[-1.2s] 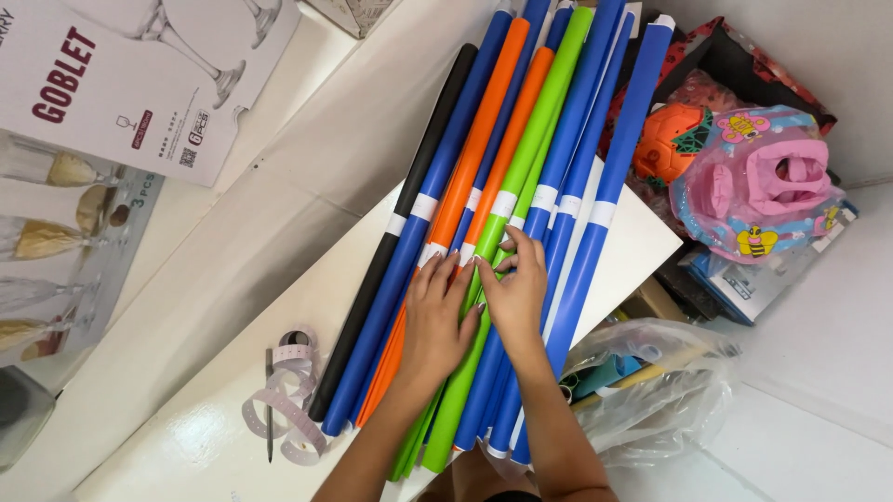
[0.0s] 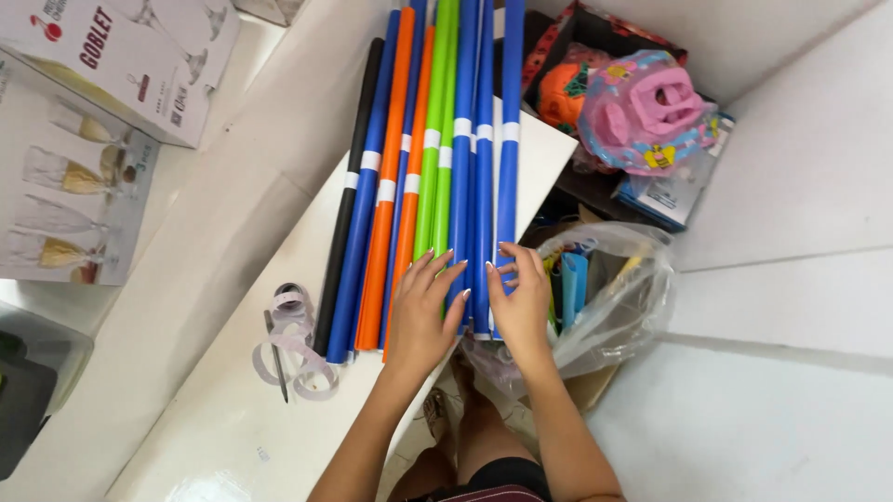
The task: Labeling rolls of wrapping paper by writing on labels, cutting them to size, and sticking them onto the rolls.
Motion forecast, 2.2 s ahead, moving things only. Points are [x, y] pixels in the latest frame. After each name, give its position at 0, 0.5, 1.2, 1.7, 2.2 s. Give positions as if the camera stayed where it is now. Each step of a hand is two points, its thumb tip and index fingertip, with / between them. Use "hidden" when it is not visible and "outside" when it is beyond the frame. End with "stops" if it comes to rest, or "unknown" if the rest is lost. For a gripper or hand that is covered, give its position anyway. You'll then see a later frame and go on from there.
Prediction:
left hand: [466, 294]/[466, 265] [549, 403]/[559, 374] [611, 344]/[613, 323] [594, 291]/[591, 273] [594, 286]/[590, 271]
right hand: [489, 268]/[500, 248] [569, 382]/[585, 367] [618, 328]/[628, 315] [569, 286]/[563, 267] [561, 271]/[558, 269]

